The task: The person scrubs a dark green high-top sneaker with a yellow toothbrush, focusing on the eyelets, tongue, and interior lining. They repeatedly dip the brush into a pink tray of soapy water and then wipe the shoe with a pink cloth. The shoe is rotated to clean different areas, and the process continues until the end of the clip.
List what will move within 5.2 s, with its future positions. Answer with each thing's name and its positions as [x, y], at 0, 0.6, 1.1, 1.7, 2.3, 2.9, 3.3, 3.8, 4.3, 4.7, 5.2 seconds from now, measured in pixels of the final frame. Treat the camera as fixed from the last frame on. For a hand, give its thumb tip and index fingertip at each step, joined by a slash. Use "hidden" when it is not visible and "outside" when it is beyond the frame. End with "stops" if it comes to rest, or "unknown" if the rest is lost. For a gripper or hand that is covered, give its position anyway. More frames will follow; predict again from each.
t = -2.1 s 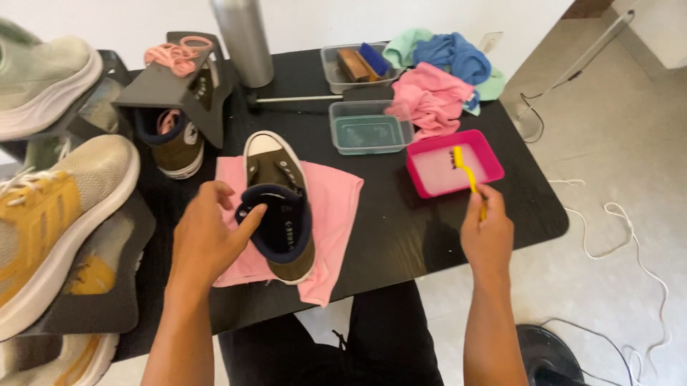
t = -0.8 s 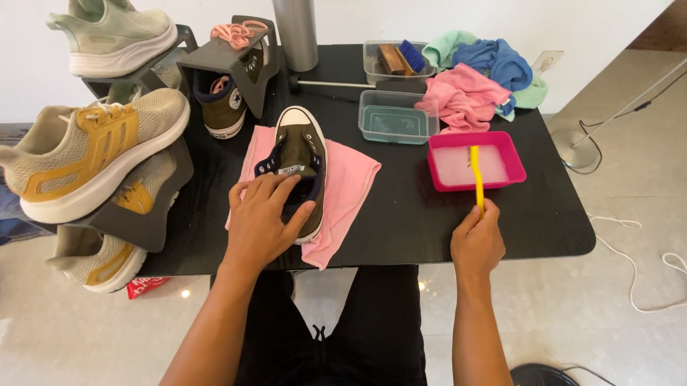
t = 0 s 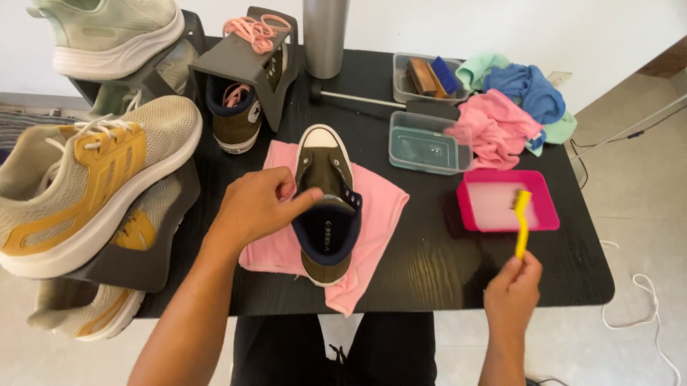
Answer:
dark green high-top sneaker: [325, 204] [322, 181] [321, 178] [327, 195] stops
yellow toothbrush: [523, 226] [518, 226] [376, 153] [340, 146] [341, 146] [337, 147] [338, 153] [334, 177] [336, 162] [335, 162] [338, 153]
left hand: [317, 193]/[274, 199] [351, 229]/[346, 220] [315, 199]/[320, 191] [302, 176]/[281, 191] [307, 180]/[294, 193] [303, 181]/[284, 193] [301, 179]/[280, 190] stops
right hand: [515, 262]/[521, 254] [515, 263]/[520, 256] [406, 165]/[395, 159] [370, 150]/[353, 147] [355, 147]/[343, 147] [344, 150]/[341, 151] [344, 155]/[345, 156] [339, 172]/[337, 179] [340, 161]/[343, 165] [339, 161]/[343, 164] [343, 155]/[346, 157]

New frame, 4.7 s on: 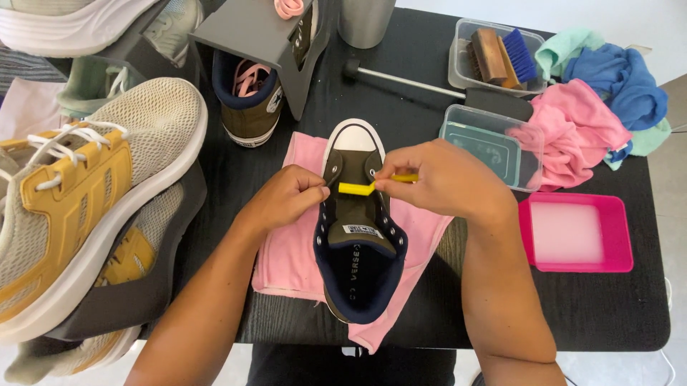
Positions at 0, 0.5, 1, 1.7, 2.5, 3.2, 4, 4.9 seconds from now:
dark green high-top sneaker: [357, 220] [354, 220] [355, 220] [351, 221] [337, 223] [343, 231] [355, 241] [354, 232]
yellow toothbrush: [376, 186] [380, 173] [378, 170] [380, 156] [388, 220] [394, 225] [361, 230] [366, 205]
left hand: [326, 193]/[302, 205] [322, 193]/[300, 203] [321, 194]/[298, 204] [317, 196]/[293, 204] [307, 193]/[280, 200] [316, 196]/[290, 210] [364, 315]/[361, 299] [369, 316]/[357, 311]
right hand: [381, 186]/[385, 188] [386, 177]/[390, 178] [382, 175]/[385, 173] [387, 164]/[383, 162] [404, 239]/[401, 235] [409, 250]/[407, 241] [369, 247]/[371, 242] [374, 223]/[377, 226]

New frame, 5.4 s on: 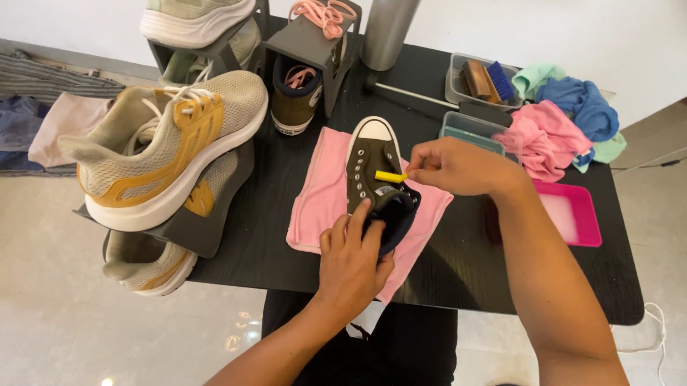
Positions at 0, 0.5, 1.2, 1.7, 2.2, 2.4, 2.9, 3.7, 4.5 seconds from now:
dark green high-top sneaker: [378, 184] [383, 188] [396, 201] [392, 204] [344, 201] [340, 201] [352, 198] [365, 201] [355, 175]
yellow toothbrush: [401, 177] [426, 206] [570, 243] [570, 240] [567, 241] [563, 241] [556, 235] stops
crumpled pink cloth: [545, 139] [545, 139] [545, 139] [545, 139] [545, 139] [545, 139] [540, 140] [613, 92] [364, 222]
left hand: [386, 252]/[380, 226] [389, 253]/[379, 214] [382, 262]/[400, 248] [381, 259]/[388, 251] [316, 237]/[317, 252] [308, 233]/[309, 245] [324, 216]/[323, 245] [327, 193]/[346, 210] [325, 190]/[348, 229]
right hand: [412, 176]/[411, 185] [445, 212]/[438, 212] [572, 262]/[578, 250] [574, 257]/[575, 245] [568, 259]/[574, 246] [558, 257]/[567, 242] [566, 167]/[583, 149] outside [356, 256]/[362, 233]

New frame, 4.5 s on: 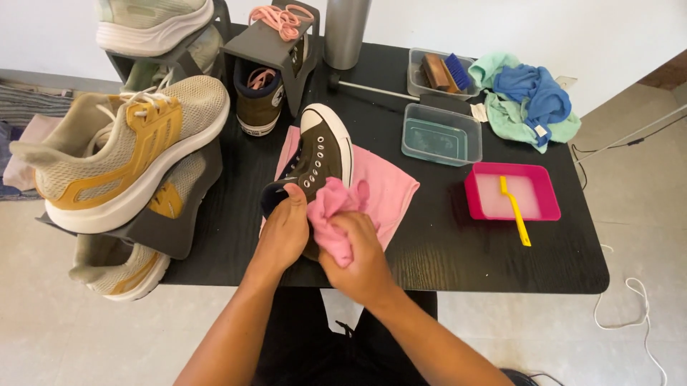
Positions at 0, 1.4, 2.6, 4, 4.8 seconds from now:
dark green high-top sneaker: [318, 166] [349, 173] [344, 148] [346, 228] [346, 166]
crumpled pink cloth: [336, 214] [373, 254] [349, 202] [366, 172] [371, 197]
left hand: [287, 182]/[317, 220] [381, 178]/[376, 220] [344, 199]/[328, 197] [358, 151]/[359, 149] [346, 163]/[331, 159]
right hand: [325, 245]/[327, 221] [364, 272]/[373, 250] [353, 193]/[366, 176] [392, 141]/[382, 129] [366, 218]/[357, 194]

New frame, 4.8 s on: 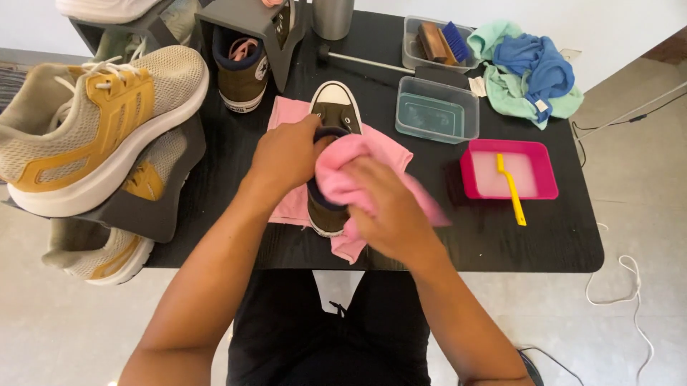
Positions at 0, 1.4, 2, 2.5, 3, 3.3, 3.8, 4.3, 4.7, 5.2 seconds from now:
dark green high-top sneaker: [333, 145] [348, 151] [370, 137] [331, 138] [302, 108] [291, 99] [292, 102] [269, 137] [325, 188] [327, 201]
crumpled pink cloth: [360, 177] [425, 186] [391, 266] [450, 196] [319, 121] [325, 140] [372, 144] [420, 167] [389, 203] [371, 177]
left hand: [333, 141]/[317, 137] [296, 186]/[345, 83] [325, 106]/[338, 119] [309, 117]/[307, 109] [330, 166]/[282, 104] [315, 157]/[264, 98] [324, 153]/[249, 109] [281, 177]/[264, 118] [291, 187]/[312, 129] [305, 195]/[329, 177]
right hand: [352, 200]/[341, 174] [359, 226]/[351, 210] [394, 225]/[385, 209] [474, 191]/[469, 176] [325, 147]/[353, 95] [348, 146]/[346, 127] [335, 192]/[375, 145] [416, 151]/[413, 153] [386, 178]/[391, 182] [359, 187]/[358, 158]

